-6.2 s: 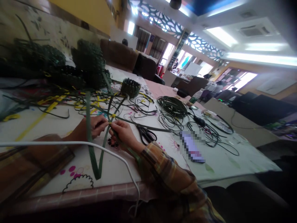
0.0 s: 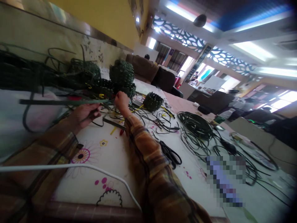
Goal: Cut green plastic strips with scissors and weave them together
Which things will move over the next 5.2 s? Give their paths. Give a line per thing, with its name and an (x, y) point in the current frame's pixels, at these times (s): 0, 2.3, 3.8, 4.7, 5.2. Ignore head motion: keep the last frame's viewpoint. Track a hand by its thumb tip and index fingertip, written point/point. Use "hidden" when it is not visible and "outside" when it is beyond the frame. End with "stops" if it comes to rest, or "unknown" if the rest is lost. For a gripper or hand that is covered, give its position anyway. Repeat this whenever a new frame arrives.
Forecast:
bunch of interwoven green plastic strips: (93, 107) (123, 127) stops
left hand: (102, 102)/(101, 105) (127, 124)/(123, 124) unknown
right hand: (118, 97)/(116, 97) (126, 129)/(126, 133) (129, 134)/(125, 133) (129, 132)/(125, 129) (130, 128)/(128, 130)

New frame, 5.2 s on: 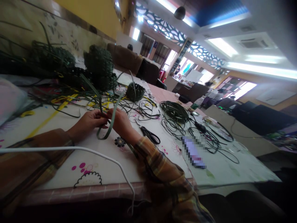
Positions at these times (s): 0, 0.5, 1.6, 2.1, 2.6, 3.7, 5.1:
right hand: (109, 116)/(107, 117) (110, 119)/(105, 119) (108, 120)/(104, 119) (107, 122)/(104, 121) (109, 119)/(108, 120) (113, 114)/(109, 116) (108, 115)/(106, 115)

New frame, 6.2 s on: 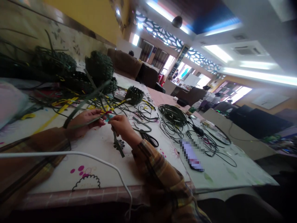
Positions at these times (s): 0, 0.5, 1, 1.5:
left hand: (105, 115)/(106, 115) (103, 113)/(104, 116) (98, 111)/(99, 111) (100, 115)/(102, 115)
right hand: (109, 123)/(109, 125) (109, 123)/(109, 126) (98, 124)/(99, 132) (110, 113)/(108, 120)

